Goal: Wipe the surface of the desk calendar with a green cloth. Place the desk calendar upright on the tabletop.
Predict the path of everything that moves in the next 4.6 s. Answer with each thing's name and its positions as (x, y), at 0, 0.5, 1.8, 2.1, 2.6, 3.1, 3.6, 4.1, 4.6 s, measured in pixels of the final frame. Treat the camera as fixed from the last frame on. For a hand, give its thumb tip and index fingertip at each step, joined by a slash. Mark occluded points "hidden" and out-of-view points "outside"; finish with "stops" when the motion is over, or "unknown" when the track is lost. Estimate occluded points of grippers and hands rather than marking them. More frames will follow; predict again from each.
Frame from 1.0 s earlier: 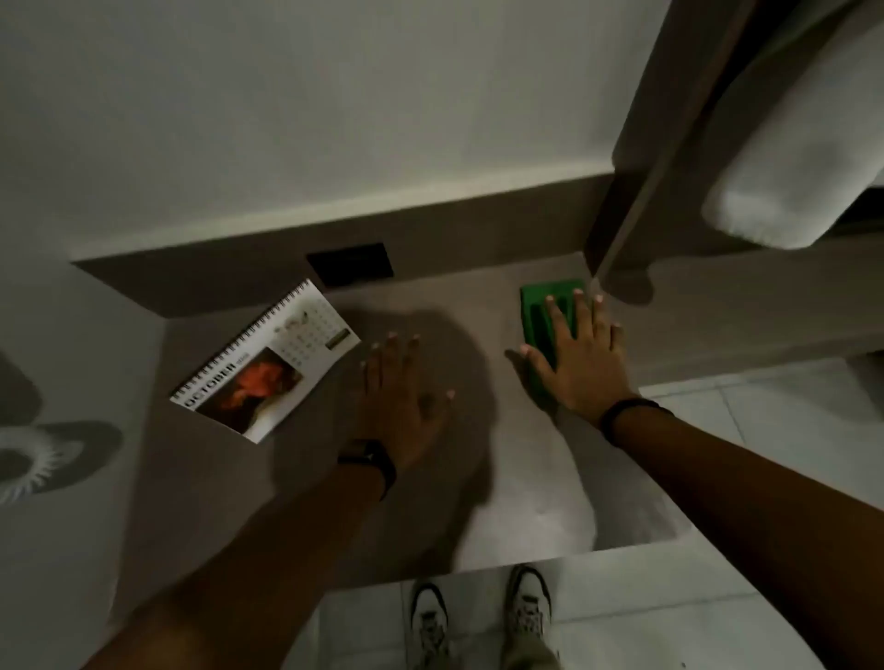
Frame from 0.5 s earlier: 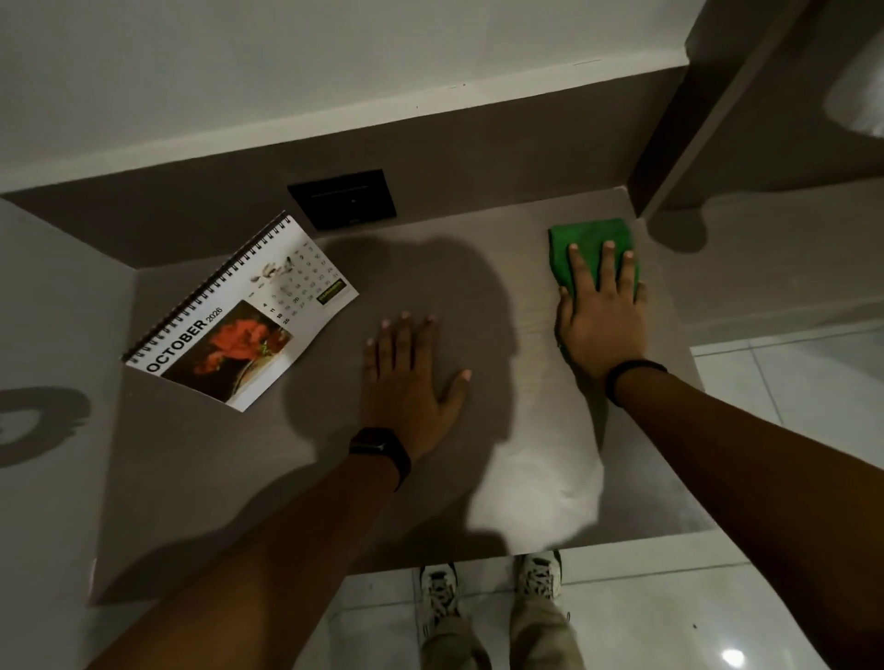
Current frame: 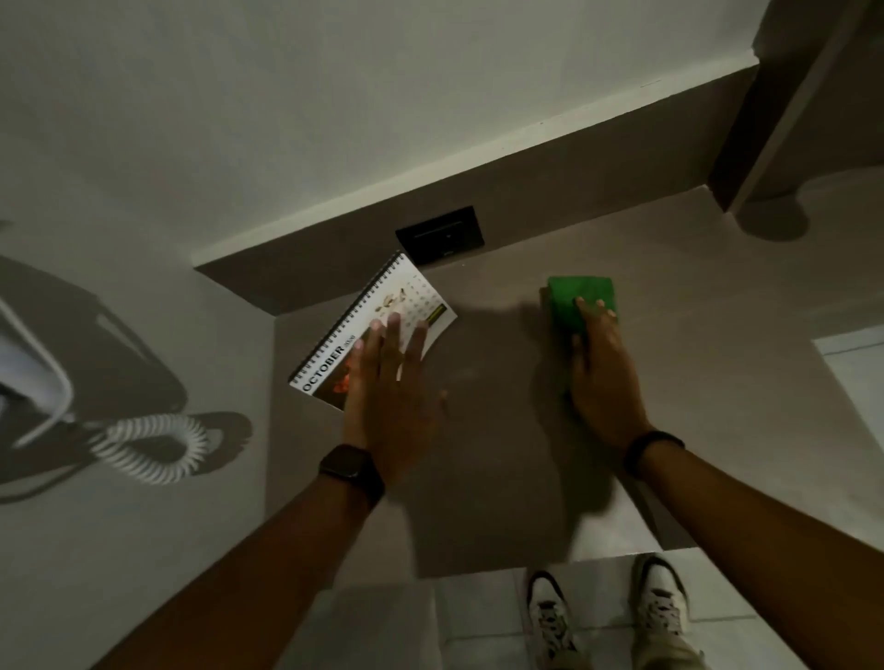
green cloth: (583, 325) (407, 320) (405, 342) (395, 336) (413, 330) (472, 342) (672, 279) stops
left hand: (444, 391)/(415, 324) (364, 388)/(365, 314) (360, 386)/(352, 320) (358, 390)/(352, 322) (359, 386)/(352, 320) (403, 378)/(387, 311) (589, 338)/(551, 294) (535, 329)/(469, 311) (382, 382)/(332, 393)
right hand: (579, 343)/(583, 306) (391, 346)/(401, 304) (368, 372)/(395, 320) (362, 365)/(386, 313) (386, 351)/(410, 306) (467, 340)/(476, 297) (619, 291)/(637, 250) (568, 285)/(575, 251) (437, 312)/(416, 286)

